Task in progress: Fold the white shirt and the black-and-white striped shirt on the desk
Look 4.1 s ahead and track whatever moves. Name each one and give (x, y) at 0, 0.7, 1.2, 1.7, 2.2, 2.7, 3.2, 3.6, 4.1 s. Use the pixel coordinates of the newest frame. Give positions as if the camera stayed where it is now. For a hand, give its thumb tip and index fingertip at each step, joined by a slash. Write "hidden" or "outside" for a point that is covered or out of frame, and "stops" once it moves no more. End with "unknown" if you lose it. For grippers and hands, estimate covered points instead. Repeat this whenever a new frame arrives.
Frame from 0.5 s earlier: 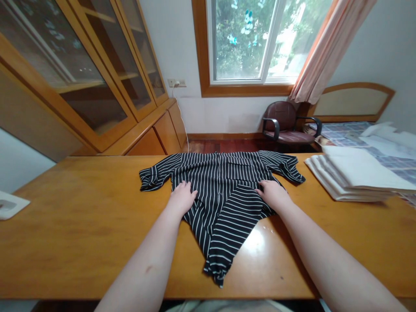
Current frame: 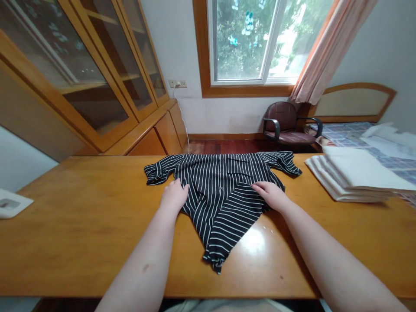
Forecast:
black-and-white striped shirt: (224, 191) (226, 193) (229, 193) (229, 197) (230, 204) (228, 205) (226, 208) (221, 210) (222, 211)
left hand: (187, 184)/(180, 179) (197, 192)/(196, 183) (198, 195)/(200, 175) (191, 190)/(193, 187) (205, 203)/(205, 190) (203, 199)/(201, 194) (179, 214)/(181, 208) (150, 227)/(143, 229) (218, 193)/(217, 179)
right hand: (253, 186)/(250, 188) (263, 192)/(254, 186) (269, 197)/(265, 196) (271, 194)/(273, 205) (256, 193)/(257, 203) (245, 197)/(246, 181) stops

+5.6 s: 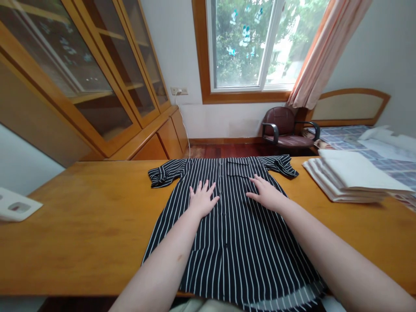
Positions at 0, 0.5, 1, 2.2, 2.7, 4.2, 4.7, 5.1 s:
black-and-white striped shirt: (226, 220) (226, 224) (227, 227) (226, 226) (226, 225) (229, 229) stops
left hand: (219, 196)/(215, 183) (216, 200)/(212, 188) (213, 212)/(211, 197) (207, 186)/(204, 175) (206, 187)/(202, 177) (236, 204)/(234, 189) unknown

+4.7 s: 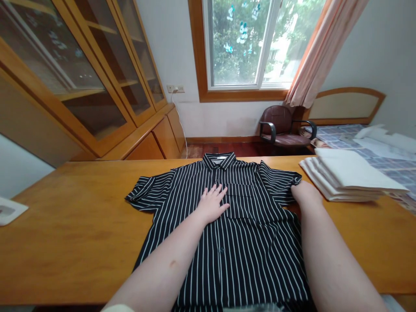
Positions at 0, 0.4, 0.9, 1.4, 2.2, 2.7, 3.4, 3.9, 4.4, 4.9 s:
right hand: (292, 185)/(297, 186) (289, 171)/(286, 172) (261, 183)/(256, 181) (263, 196)/(269, 179) (271, 187)/(267, 177) (259, 194)/(253, 182) (245, 213)/(235, 198) (274, 193)/(265, 183) (266, 187)/(268, 189) (271, 189)/(275, 195)

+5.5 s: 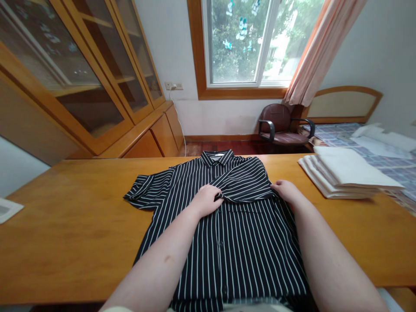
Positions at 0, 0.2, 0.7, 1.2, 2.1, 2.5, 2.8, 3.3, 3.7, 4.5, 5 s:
left hand: (223, 199)/(223, 199) (226, 196)/(221, 202) (222, 200)/(225, 190) (222, 200)/(225, 190) (223, 196)/(222, 183) (221, 197)/(218, 182) (221, 198)/(218, 182) (222, 198)/(218, 182) (222, 195)/(218, 181) (222, 197)/(217, 182) (214, 189)/(211, 176)
right hand: (271, 186)/(273, 191) (269, 184)/(271, 192) (271, 193)/(276, 201) (291, 229)/(296, 230) (245, 175)/(252, 167) (248, 173)/(254, 166) (233, 167)/(236, 161) (237, 165)/(241, 157) (251, 169)/(258, 162) (247, 191)/(251, 179) (220, 200)/(222, 185)

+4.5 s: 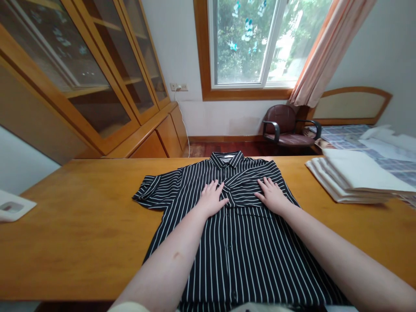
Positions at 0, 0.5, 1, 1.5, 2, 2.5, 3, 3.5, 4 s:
left hand: (229, 199)/(224, 183) (220, 190)/(217, 178) (157, 185)/(142, 185) (162, 178)/(163, 183) (223, 190)/(226, 187) (198, 181)/(194, 175) (176, 181)/(174, 184) (173, 189)/(174, 189) (203, 185)/(198, 175)
right hand: (254, 193)/(257, 181) (227, 202)/(229, 186) (226, 202)/(226, 188) unknown

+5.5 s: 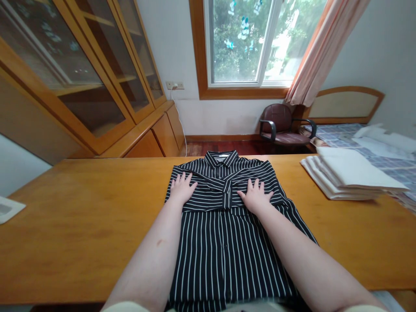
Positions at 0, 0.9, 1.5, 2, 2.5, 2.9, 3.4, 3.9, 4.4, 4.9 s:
right hand: (238, 188)/(250, 179) (246, 184)/(259, 178) (258, 171)/(264, 163) (260, 169)/(266, 165) (259, 169)/(259, 163) (258, 172)/(261, 166) (275, 165)/(273, 163) (271, 167)/(273, 166) (269, 166)/(273, 161) (269, 166)/(274, 160)

